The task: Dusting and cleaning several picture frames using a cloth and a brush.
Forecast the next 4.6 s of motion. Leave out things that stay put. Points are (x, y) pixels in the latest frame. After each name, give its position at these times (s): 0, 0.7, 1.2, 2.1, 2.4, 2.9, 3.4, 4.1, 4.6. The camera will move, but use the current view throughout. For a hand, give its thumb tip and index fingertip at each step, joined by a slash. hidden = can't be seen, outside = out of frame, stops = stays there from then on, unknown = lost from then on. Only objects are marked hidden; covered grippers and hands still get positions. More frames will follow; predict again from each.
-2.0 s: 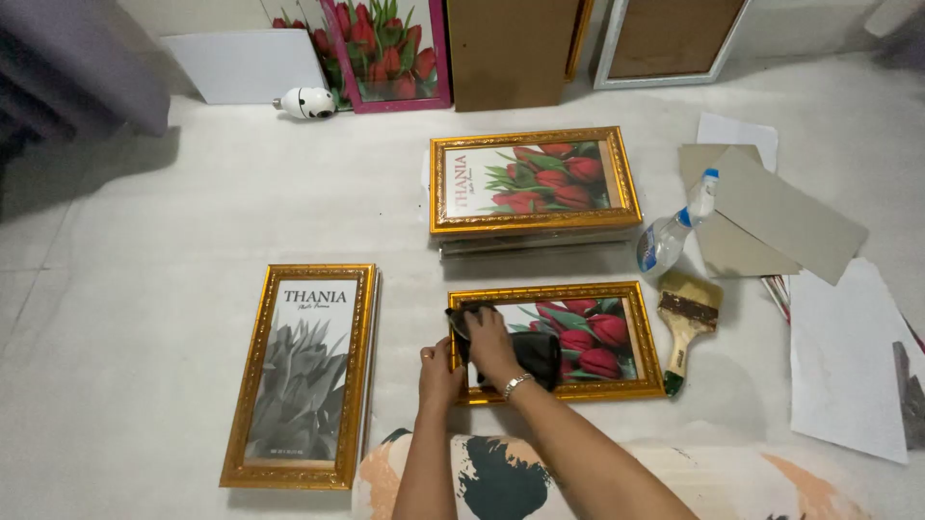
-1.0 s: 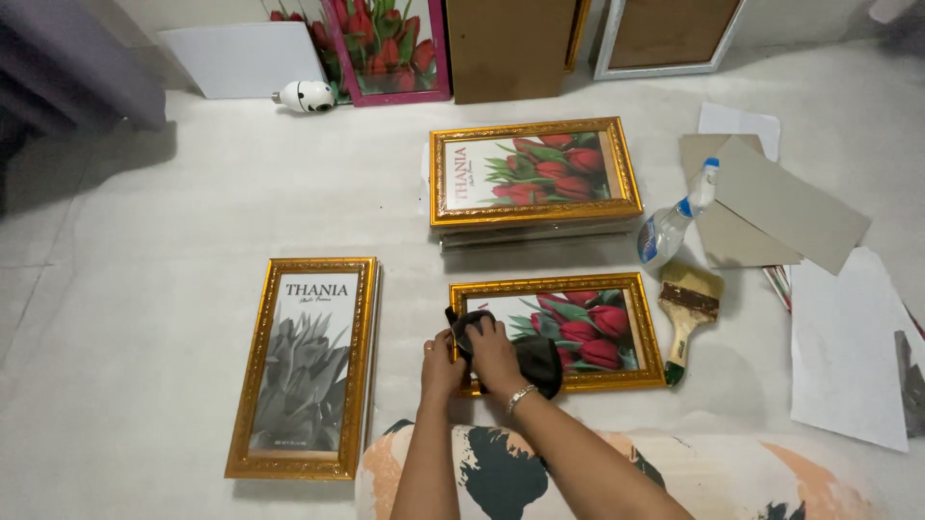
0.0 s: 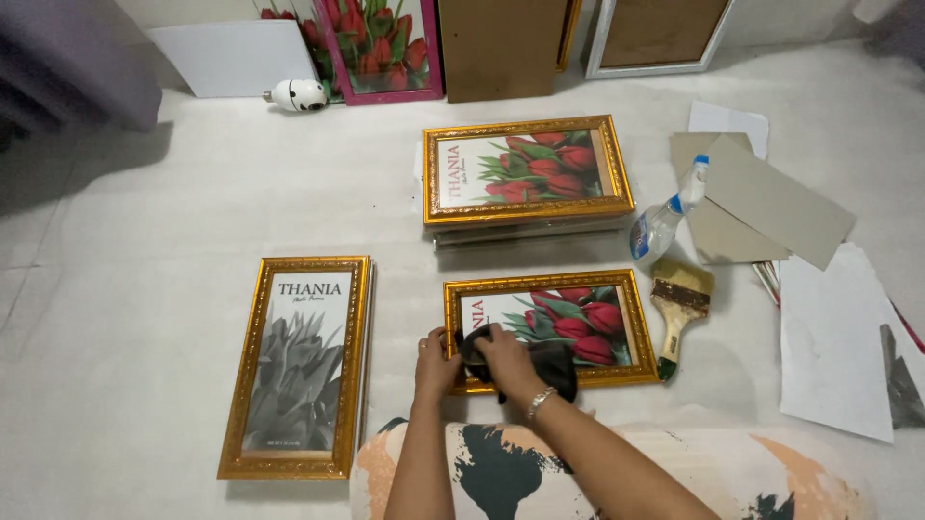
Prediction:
black cloth: (535, 367) (648, 360) (537, 359) (534, 360) (575, 353) (651, 342) (548, 354) (558, 353) (627, 339)
left hand: (457, 358)/(443, 331) (456, 359)/(442, 332) (452, 345)/(444, 331) (454, 340)/(445, 333) (454, 336)/(444, 332) (459, 352)/(443, 332) (453, 336)/(443, 333) (461, 357)/(442, 332) (459, 358)/(442, 332)
right hand: (487, 352)/(479, 348) (608, 348)/(583, 335) (492, 365)/(484, 367) (481, 371)/(475, 372) (531, 363)/(524, 369) (608, 352)/(586, 352) (502, 366)/(485, 363) (517, 359)/(497, 341) (592, 343)/(571, 330)

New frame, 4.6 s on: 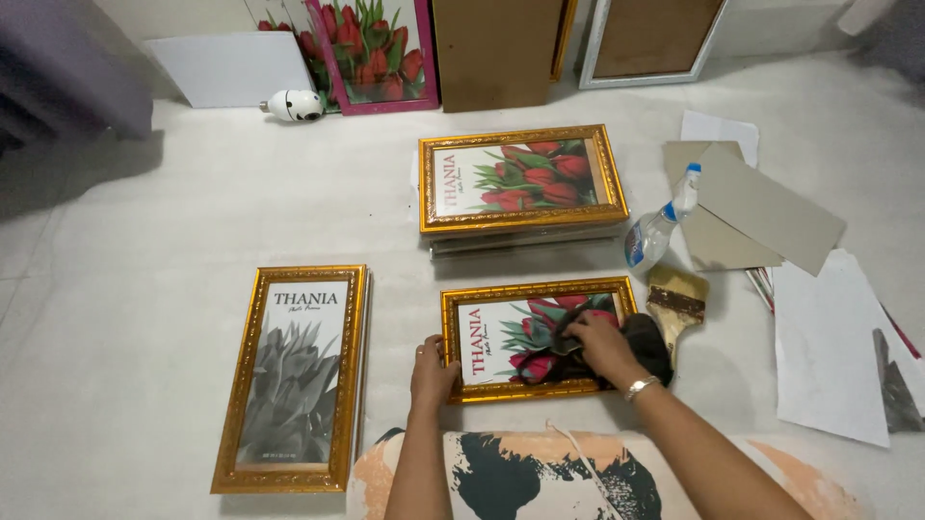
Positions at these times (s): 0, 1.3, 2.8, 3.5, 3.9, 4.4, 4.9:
black cloth: (624, 344) (625, 349) (510, 351) (600, 355) (614, 359) (553, 362) (581, 363)
right hand: (589, 349)/(568, 336) (583, 333)/(582, 306) (463, 344)/(460, 311) (572, 330)/(570, 303) (595, 320)/(604, 297) (517, 338)/(528, 307) (545, 358)/(530, 335)

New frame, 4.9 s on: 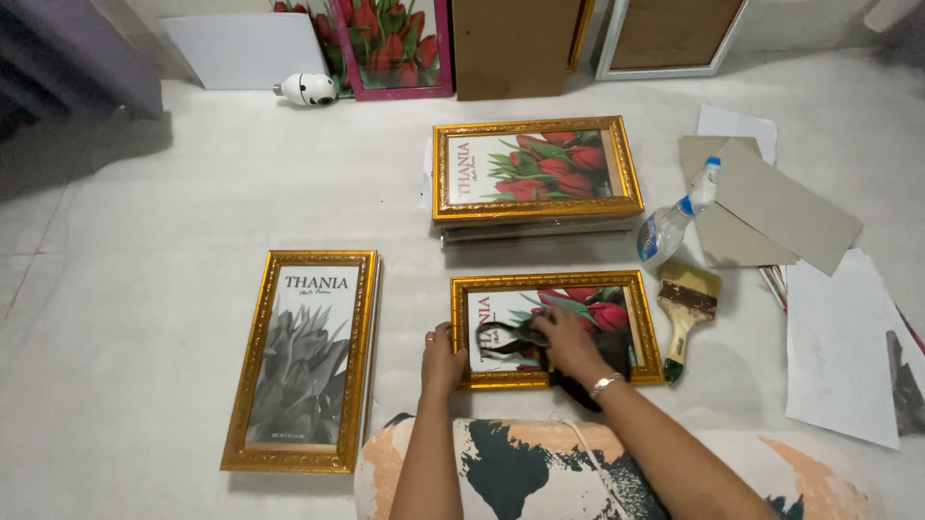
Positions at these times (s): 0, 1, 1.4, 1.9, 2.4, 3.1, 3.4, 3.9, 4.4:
black cloth: (590, 354) (600, 359) (621, 368) (546, 358) (668, 364) (571, 367) (677, 356) (555, 362) (622, 359)
left hand: (461, 354)/(449, 326) (461, 354)/(448, 326) (461, 353)/(447, 326) (459, 352)/(447, 325) (461, 353)/(448, 326) (459, 334)/(448, 326) (463, 354)/(446, 327) (453, 330)/(447, 327) (465, 356)/(446, 328)
right hand: (553, 348)/(538, 325) (570, 348)/(551, 324) (582, 346)/(572, 320) (509, 366)/(484, 353) (624, 364)/(603, 345) (525, 374)/(509, 364) (634, 365)/(620, 350) (510, 366)/(492, 340) (594, 330)/(592, 302)

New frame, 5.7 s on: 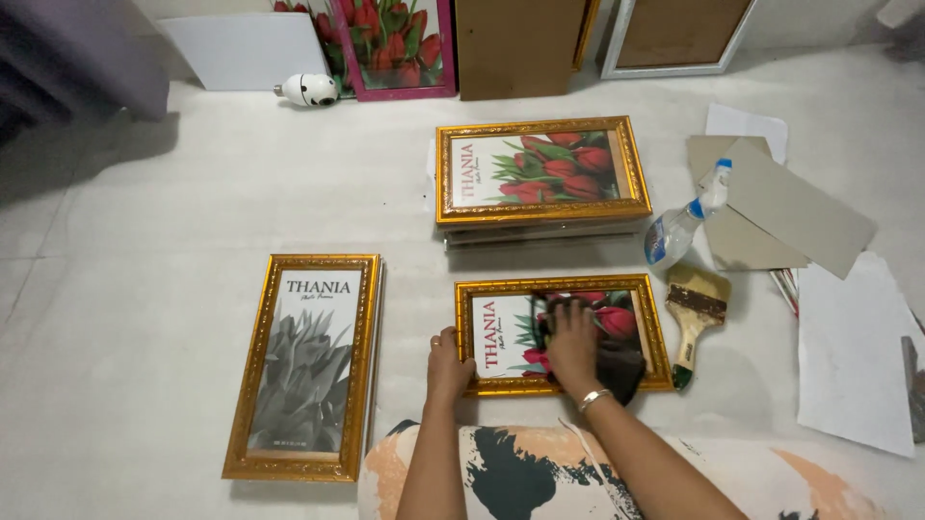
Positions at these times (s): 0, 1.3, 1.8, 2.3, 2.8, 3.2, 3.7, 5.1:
black cloth: (601, 357) (573, 362) (528, 347) (617, 362) (601, 354) (538, 359) (593, 359) (680, 363)
right hand: (549, 340)/(559, 309) (526, 339)/(526, 309) (481, 330)/(474, 300) (591, 325)/(594, 295) (603, 308)/(631, 292) (507, 327)/(523, 296) (560, 358)/(541, 342) (629, 356)/(614, 342)

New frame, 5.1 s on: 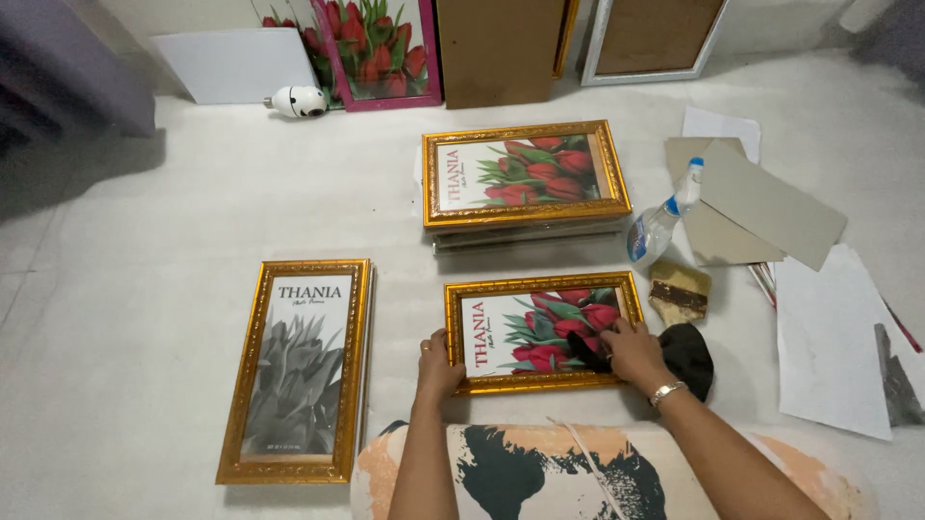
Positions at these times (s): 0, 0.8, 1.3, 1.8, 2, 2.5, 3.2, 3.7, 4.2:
black cloth: (668, 360) (579, 363) (647, 363) (552, 365) (625, 362) (646, 331) (622, 332) (593, 353) (574, 347)
left hand: (459, 369)/(444, 333) (460, 358)/(444, 333) (462, 348)/(445, 332) (456, 340)/(446, 334) (465, 357)/(444, 332) (463, 365)/(445, 330) (456, 369)/(441, 331) stops
right hand: (619, 354)/(604, 341) (542, 371)/(522, 366) (598, 370)/(585, 357) (514, 388)/(495, 374) (589, 374)/(568, 359) (599, 317)/(596, 290) (586, 320)/(559, 301) (548, 365)/(526, 353) (529, 357)/(503, 340)

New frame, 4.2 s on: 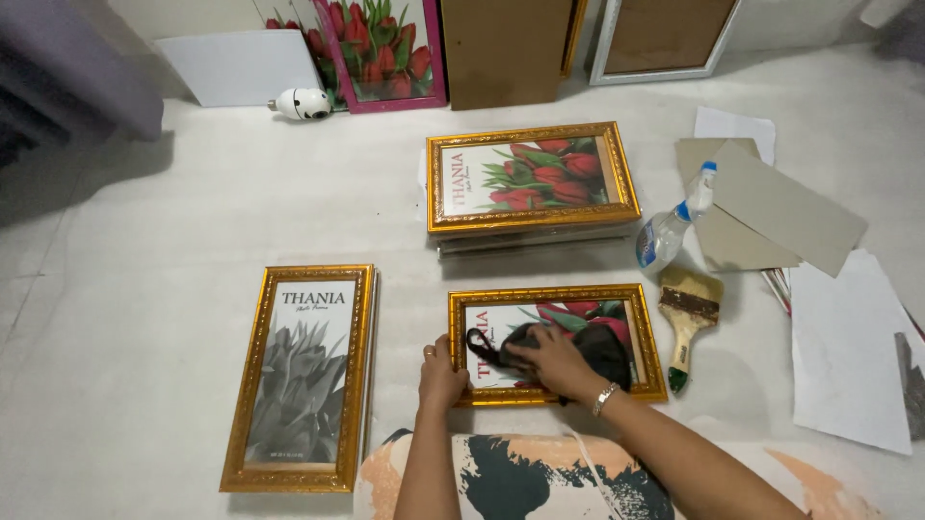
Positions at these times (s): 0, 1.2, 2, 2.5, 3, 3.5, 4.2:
black cloth: (581, 355) (550, 340) (538, 340) (544, 375) (533, 331) (551, 363) (579, 365)
right hand: (535, 366)/(508, 347) (510, 334)/(485, 306) (495, 340)/(479, 325) (492, 396)/(481, 388) (485, 321)/(468, 312) (513, 396)/(494, 384) (537, 389)/(511, 375)

